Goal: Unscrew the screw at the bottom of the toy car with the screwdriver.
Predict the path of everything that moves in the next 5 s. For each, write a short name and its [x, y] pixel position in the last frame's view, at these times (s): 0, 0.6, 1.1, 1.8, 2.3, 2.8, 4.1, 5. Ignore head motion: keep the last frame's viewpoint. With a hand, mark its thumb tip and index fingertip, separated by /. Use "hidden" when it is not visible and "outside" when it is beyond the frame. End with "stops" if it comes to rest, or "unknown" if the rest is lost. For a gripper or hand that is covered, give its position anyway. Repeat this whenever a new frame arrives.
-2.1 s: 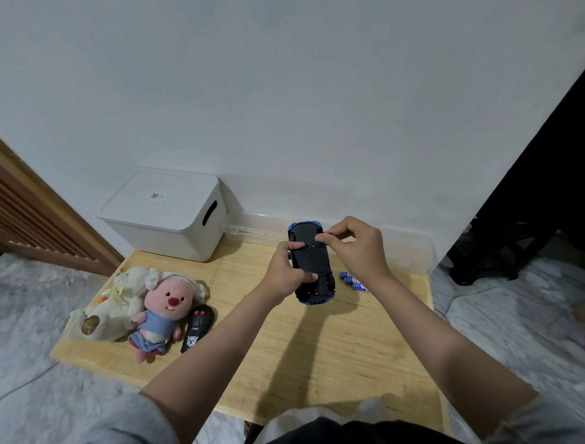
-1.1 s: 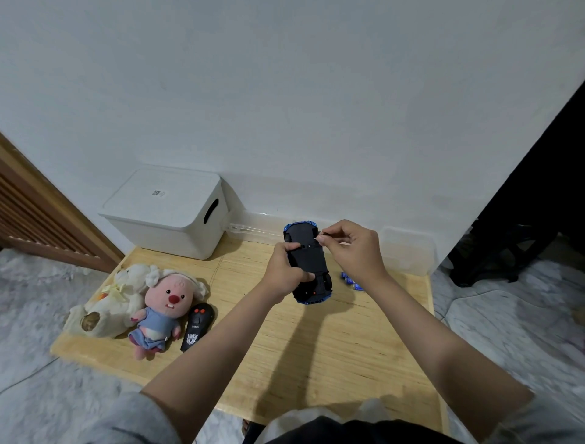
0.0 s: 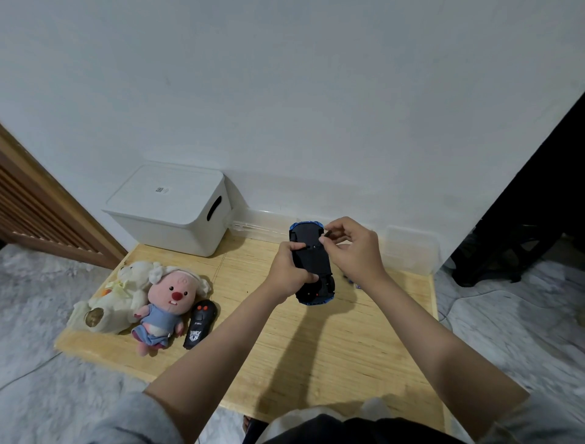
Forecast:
blue and black toy car: [312, 263] [310, 260] [309, 262] [311, 262] [308, 263] [306, 265] [310, 274] [318, 306]
small black screwdriver: [324, 234] [320, 235] [321, 237] [328, 242] [329, 240] [325, 251] hidden [390, 347]
left hand: [318, 277]/[303, 247] [316, 275]/[301, 246] [314, 276]/[300, 247] [317, 276]/[302, 248] [313, 275]/[299, 248] [311, 279]/[297, 251] [315, 283]/[301, 260] [321, 316]/[311, 291]
right hand: [324, 239]/[325, 234] [318, 237]/[330, 240] [319, 235]/[331, 238] [328, 227]/[349, 248] [339, 221]/[352, 247] [335, 233]/[344, 253] [346, 260]/[351, 260] [395, 335]/[396, 330]

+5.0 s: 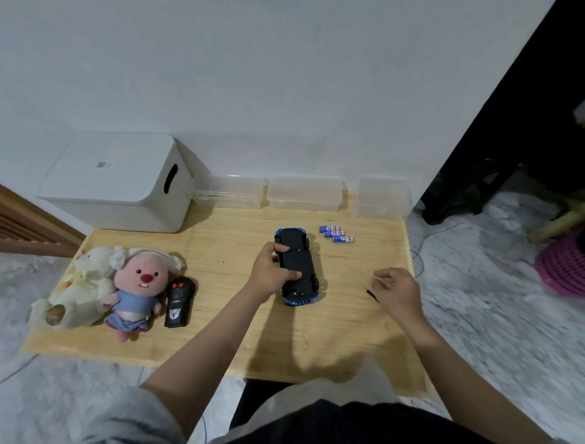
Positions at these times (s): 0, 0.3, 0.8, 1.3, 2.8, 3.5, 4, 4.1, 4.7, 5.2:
blue and black toy car: [296, 266] [303, 274] [313, 268] [318, 246] [319, 233] [317, 227] [315, 225] stops
small black screwdriver: [369, 293] [371, 294] [357, 257] [345, 221] [338, 202] [332, 195] [328, 193] stops
left hand: [301, 275]/[287, 252] [307, 284]/[293, 260] [317, 279]/[303, 253] [322, 258]/[307, 231] [323, 242]/[309, 217] [320, 237]/[307, 213] [318, 235]/[304, 211] stops
right hand: [373, 281]/[373, 276] [377, 303]/[377, 299] [360, 258]/[368, 253] [351, 214]/[359, 207] [334, 203]/[336, 191] [331, 189]/[335, 184] [327, 186]/[335, 184] [328, 187]/[331, 184] [329, 184]/[332, 178] [328, 183]/[334, 178]

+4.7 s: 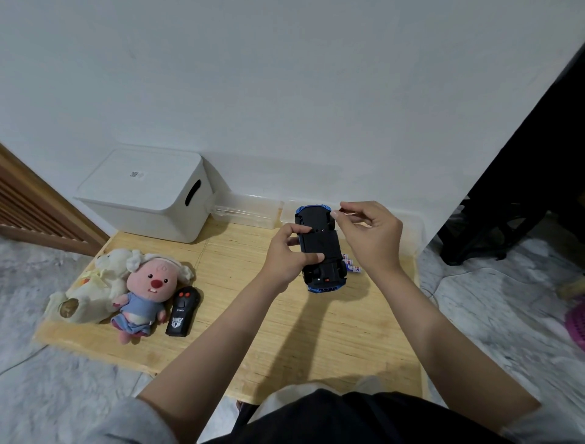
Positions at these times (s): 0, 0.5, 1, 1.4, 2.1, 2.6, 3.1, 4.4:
blue and black toy car: [320, 248] [321, 248] [318, 248] [316, 247] [314, 246] [312, 247] [300, 279] [282, 316]
small black screwdriver: [335, 215] [335, 217] [331, 218] [330, 218] [329, 215] [327, 219] [338, 247] [347, 318]
black battery cover: [320, 244] [320, 244] [320, 244] [320, 244] [320, 244] [320, 244] [320, 244] [245, 308]
left hand: [323, 257]/[311, 233] [324, 258]/[313, 233] [321, 257]/[309, 233] [318, 257]/[306, 232] [316, 256]/[303, 231] [314, 256]/[302, 232] [302, 288]/[292, 263] [279, 325]/[278, 299]
right hand: [338, 212]/[342, 206] [338, 211]/[343, 207] [337, 211]/[341, 205] [336, 215]/[338, 206] [334, 212]/[338, 202] [334, 215]/[338, 206] [345, 255]/[351, 255] [295, 321]/[301, 309]

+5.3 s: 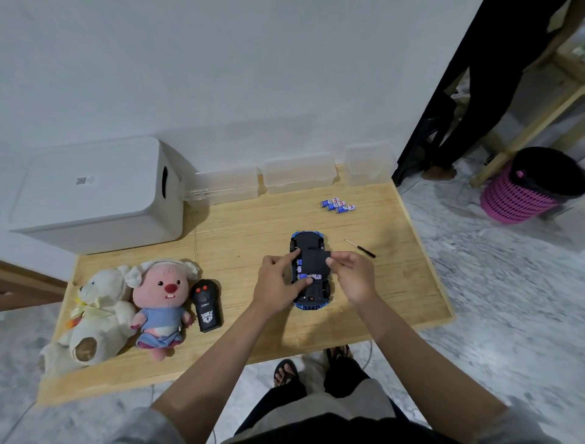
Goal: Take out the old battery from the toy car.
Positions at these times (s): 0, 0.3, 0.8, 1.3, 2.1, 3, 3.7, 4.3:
black battery cover: [316, 262] [362, 271] [381, 280] [373, 283] stops
left hand: [311, 278]/[297, 247] [314, 293]/[296, 248] [317, 292]/[296, 247] [318, 295]/[298, 249] stops
right hand: [328, 260]/[330, 254] [374, 267]/[373, 263] [393, 273]/[392, 269] [324, 267]/[322, 258] [305, 254]/[312, 256] [325, 278]/[302, 271] [326, 286]/[321, 273] [312, 261]/[319, 260]

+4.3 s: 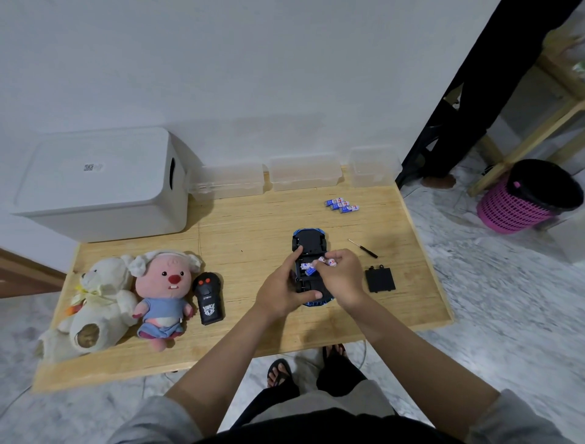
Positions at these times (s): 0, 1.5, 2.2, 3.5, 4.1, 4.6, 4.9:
bunch of old blue batteries: [318, 265] hidden hidden [343, 257] [385, 216] [378, 210] [391, 186]
small clear plastic lidded box: [374, 166] [374, 166] [374, 166] [374, 166] [374, 166] [383, 162] [384, 159]
left hand: [321, 295]/[301, 246] [320, 295]/[301, 245] [324, 294]/[303, 243] [326, 289]/[299, 245] [365, 184]/[354, 163] [370, 181]/[366, 155] [369, 181]/[370, 149]
right hand: [316, 258]/[323, 257] [319, 259]/[302, 257] [318, 257]/[296, 255] [337, 229]/[337, 246] [390, 186]/[381, 194] [386, 169]/[381, 180] [389, 160]/[389, 169]

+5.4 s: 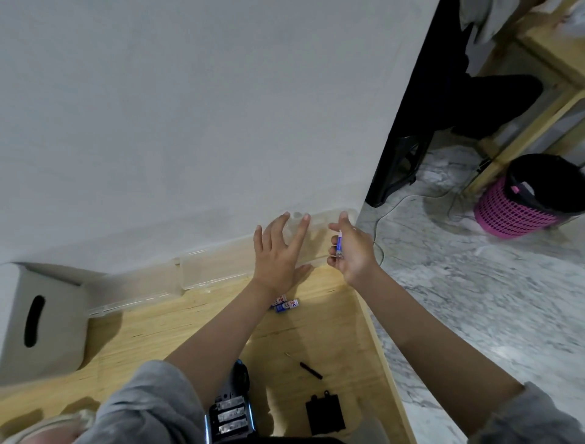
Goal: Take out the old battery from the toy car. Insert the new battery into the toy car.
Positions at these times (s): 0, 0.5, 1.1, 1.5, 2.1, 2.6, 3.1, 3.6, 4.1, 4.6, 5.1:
blue and black toy car: [231, 412] [231, 412] [231, 412] [231, 412] [231, 412] [231, 412] [241, 400] [243, 395] [245, 394] [245, 392] [242, 389]
bunch of old blue batteries: [339, 245] [319, 245] [320, 231] stops
new blue battery: [287, 305] [287, 305] [287, 305] [287, 305] [287, 305] [287, 305] [287, 305] [289, 311] [246, 380] [227, 406] [228, 402]
left hand: [313, 270]/[301, 217] [315, 278]/[298, 208] [306, 265]/[307, 244] [312, 261]/[306, 254] [300, 270]/[307, 252] [275, 327]/[273, 292] outside/[216, 371] outside/[216, 375] outside/[209, 380] outside/[209, 380] outside/[211, 380]
right hand: [339, 215]/[326, 227] [324, 242]/[318, 236] [332, 243]/[339, 231] [328, 262]/[324, 247] [332, 268]/[325, 251] [312, 329]/[306, 299] [282, 334]/[281, 313] [299, 312]/[296, 310] [255, 384]/[254, 372] [234, 403]/[233, 394] outside/[243, 427]

